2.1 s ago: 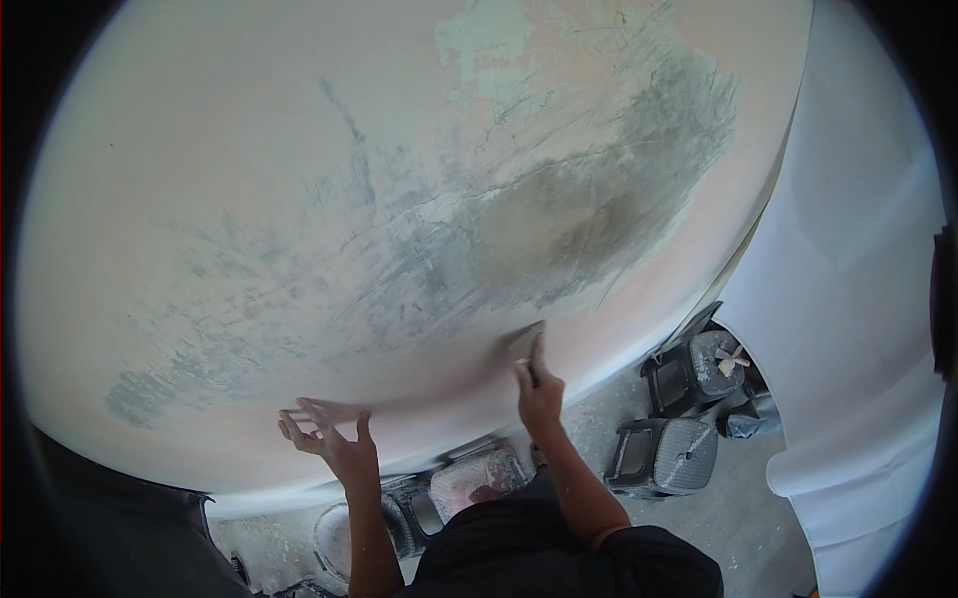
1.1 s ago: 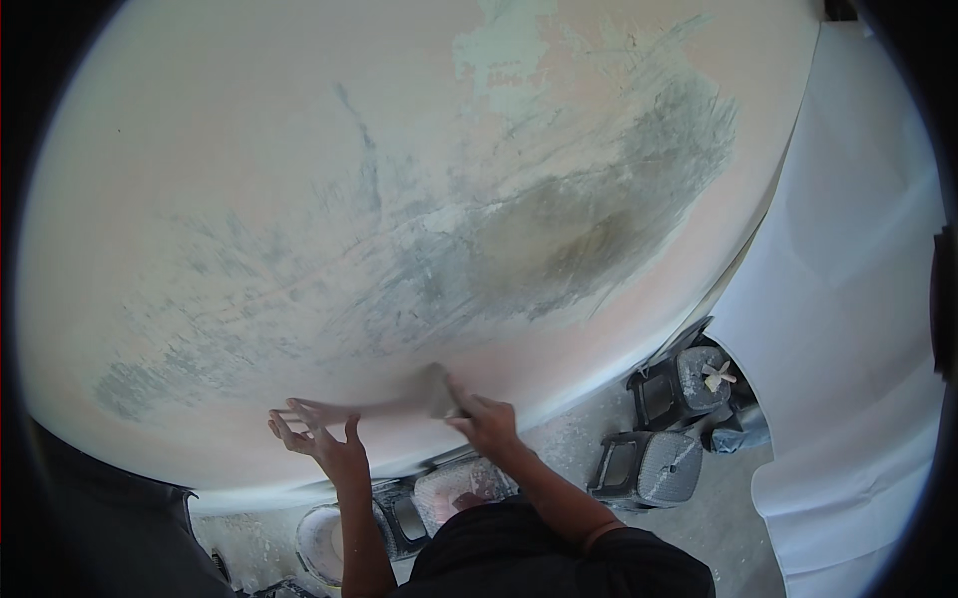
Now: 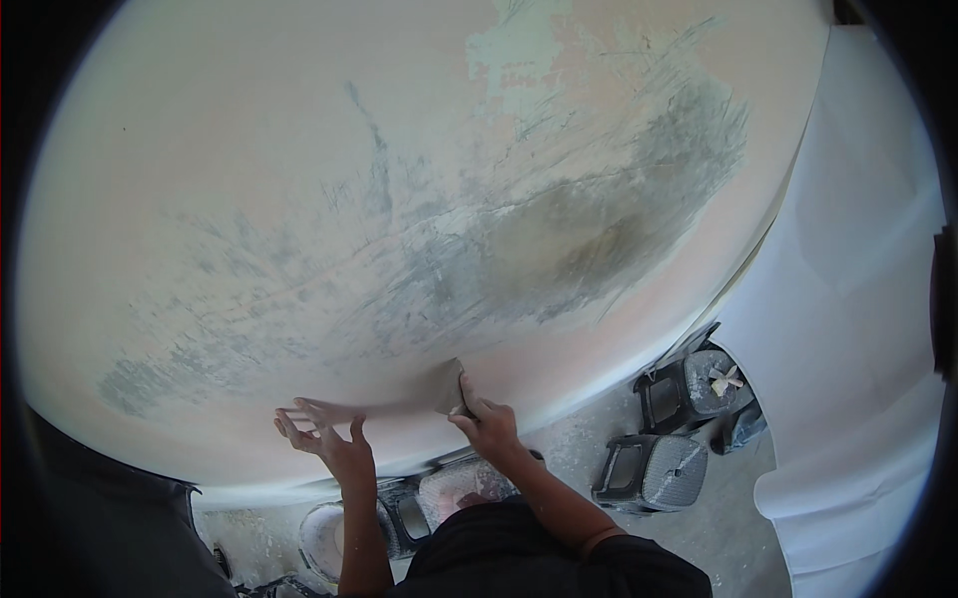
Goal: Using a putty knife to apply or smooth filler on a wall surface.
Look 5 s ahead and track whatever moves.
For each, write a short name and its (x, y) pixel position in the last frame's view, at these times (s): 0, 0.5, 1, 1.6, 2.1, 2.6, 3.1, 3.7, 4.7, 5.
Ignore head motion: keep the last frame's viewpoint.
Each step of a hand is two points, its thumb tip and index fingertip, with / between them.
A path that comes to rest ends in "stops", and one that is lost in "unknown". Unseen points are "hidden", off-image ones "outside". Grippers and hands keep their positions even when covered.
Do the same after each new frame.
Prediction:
metal putty knife: (455, 395) (530, 365) (492, 370) (534, 344) (529, 347) (566, 336) (551, 354) (550, 393) (582, 263) (515, 272)
left hand: (359, 417)/(294, 398) (359, 420)/(300, 399) (357, 417)/(296, 396) (362, 419)/(293, 400) (361, 416)/(292, 400) (377, 438)/(308, 414) (386, 459)/(325, 422) (384, 462)/(329, 421) (380, 461)/(328, 421) (360, 435)/(309, 404)
right hand: (469, 407)/(477, 368) (512, 379)/(534, 346) (499, 388)/(510, 354) (519, 362)/(537, 334) (509, 364)/(527, 334) (555, 351)/(569, 321) (541, 367)/(564, 334) (550, 419)/(528, 427) (579, 321)/(603, 283) (559, 306)/(565, 267)

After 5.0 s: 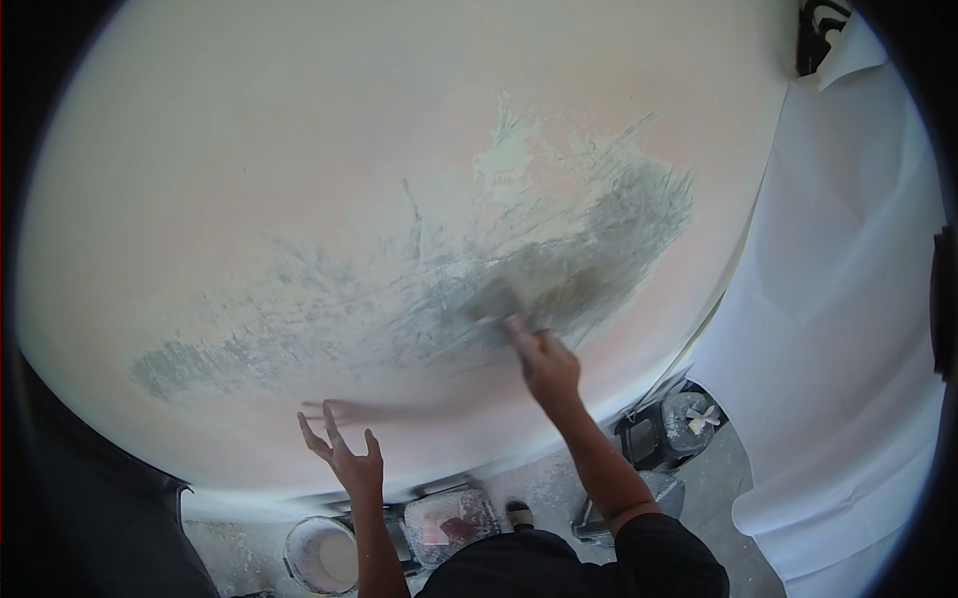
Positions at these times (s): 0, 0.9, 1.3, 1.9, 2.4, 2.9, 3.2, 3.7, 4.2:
metal putty knife: (501, 309) (490, 338) (446, 327) (430, 313) (449, 363) (363, 381) (379, 368) (446, 328) (443, 310)
left hand: (364, 438)/(326, 405) (365, 419)/(315, 386) (345, 438)/(315, 400) (335, 413)/(286, 390) (330, 415)/(288, 398) (333, 406)/(280, 383) (339, 411)/(286, 386) unknown
right hand: (535, 338)/(540, 307) (491, 379)/(515, 338) (451, 372)/(452, 335) (438, 367)/(434, 326) (459, 397)/(472, 352) (382, 411)/(368, 370) (391, 404)/(382, 361) (429, 366)/(440, 321) (450, 344)/(454, 299)

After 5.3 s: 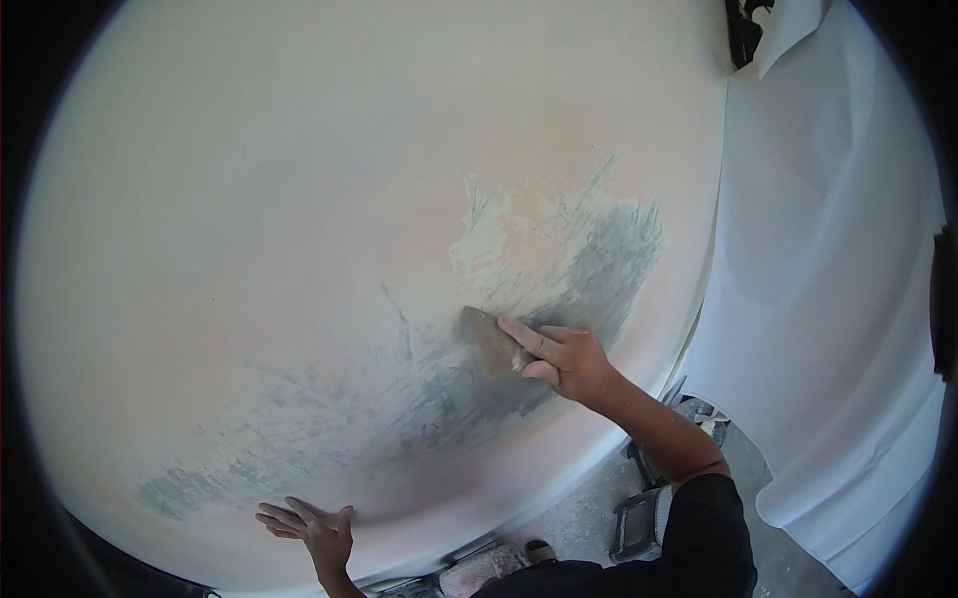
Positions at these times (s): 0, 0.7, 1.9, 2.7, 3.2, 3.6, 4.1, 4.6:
metal putty knife: (495, 345) (500, 345) (563, 255) (558, 257) (554, 261) (577, 231) (568, 254) (540, 309)
right hand: (515, 376)/(503, 317) (515, 380)/(506, 320) (561, 294)/(571, 237) (570, 297)/(571, 242) (572, 305)/(567, 248) (581, 267)/(584, 216) (567, 311)/(561, 253) (548, 347)/(535, 290)

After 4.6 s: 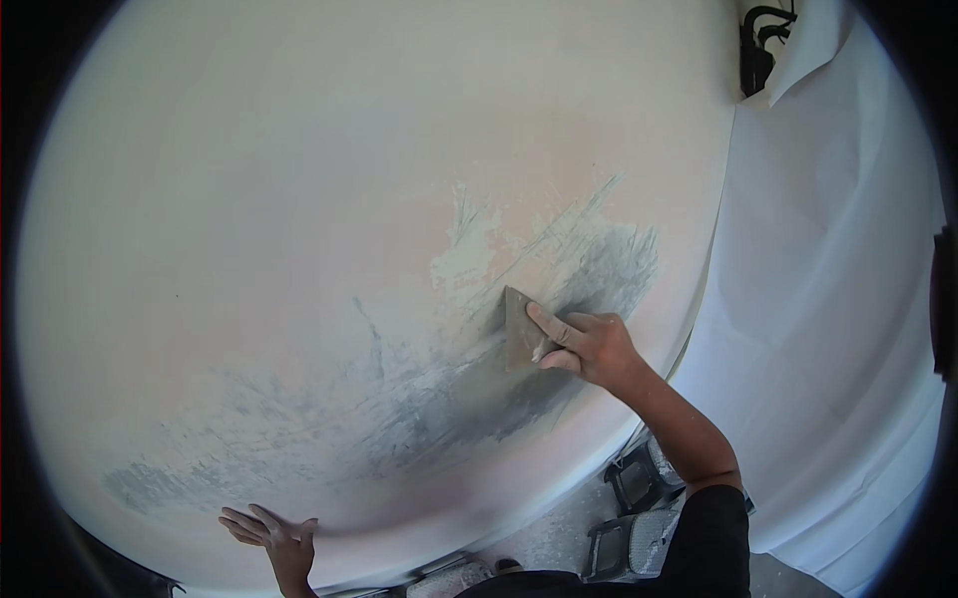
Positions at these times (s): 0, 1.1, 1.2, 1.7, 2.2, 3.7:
metal putty knife: (525, 332) (527, 317) (521, 331) (531, 313) (509, 361) (522, 339)
right hand: (531, 371)/(521, 311) (524, 383)/(523, 310) (526, 385)/(520, 315) (530, 367)/(537, 295) (522, 390)/(516, 334) (532, 381)/(528, 318)

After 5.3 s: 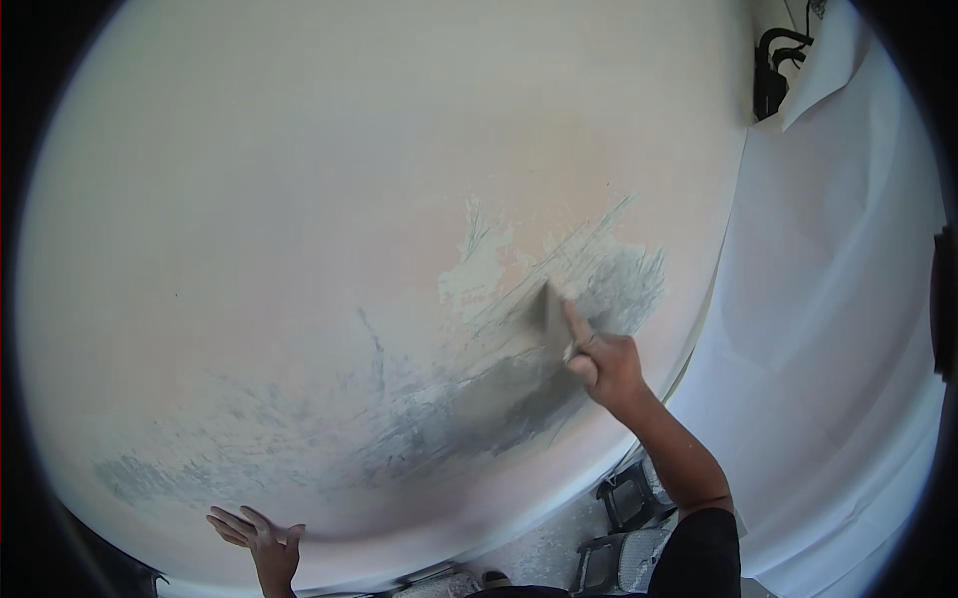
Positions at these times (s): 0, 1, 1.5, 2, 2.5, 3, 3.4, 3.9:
metal putty knife: (560, 326) (526, 333) (542, 319) (535, 327) (534, 466) (515, 483) (600, 396) (553, 394)
right hand: (556, 370)/(562, 302) (521, 373)/(530, 327) (535, 365)/(550, 321) (523, 361)/(539, 317) (533, 489)/(546, 457) (530, 504)/(525, 454) (602, 424)/(611, 371) (573, 436)/(575, 367)

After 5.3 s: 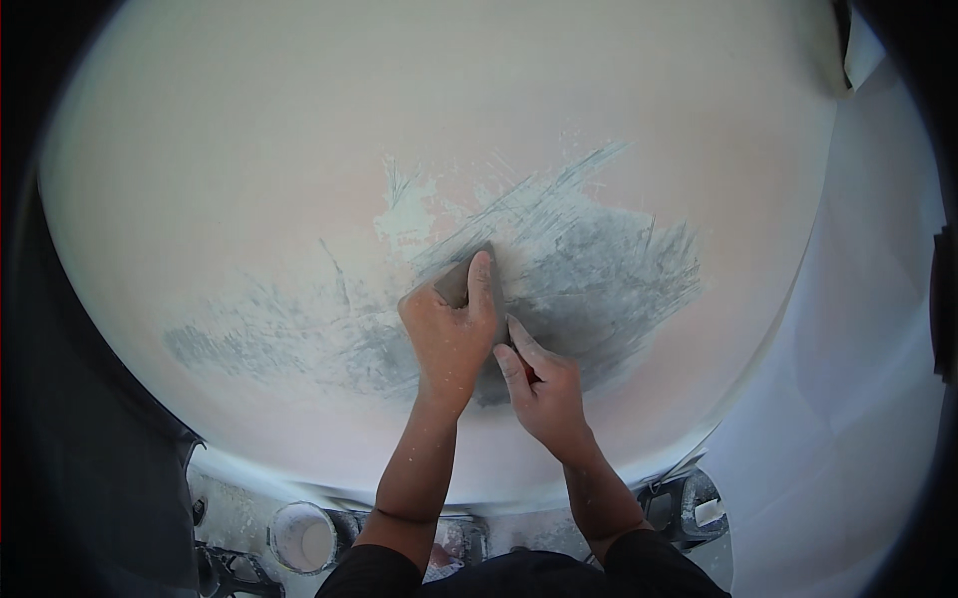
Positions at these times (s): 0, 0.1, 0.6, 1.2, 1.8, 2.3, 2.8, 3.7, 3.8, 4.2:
metal putty knife: (486, 306) (481, 325) (482, 318) (474, 329) (474, 320) (475, 329) (474, 322) (465, 334) (467, 333) (464, 309)
left hand: (478, 264)/(479, 289) (477, 265)/(477, 290) (476, 268)/(473, 296) (473, 271)/(468, 300) (468, 269)/(463, 301) (473, 272)/(467, 307) (469, 277)/(463, 308) (464, 277)/(458, 307) (466, 283)/(458, 312) (462, 276)/(455, 308)
right hand: (497, 358)/(507, 324) (494, 365)/(505, 331) (490, 366)/(500, 332) (485, 369)/(492, 338) (480, 362)/(488, 334) (481, 370)/(491, 342) (478, 369)/(487, 340) (474, 374)/(481, 341) (478, 373)/(484, 341) (473, 367)/(478, 330)

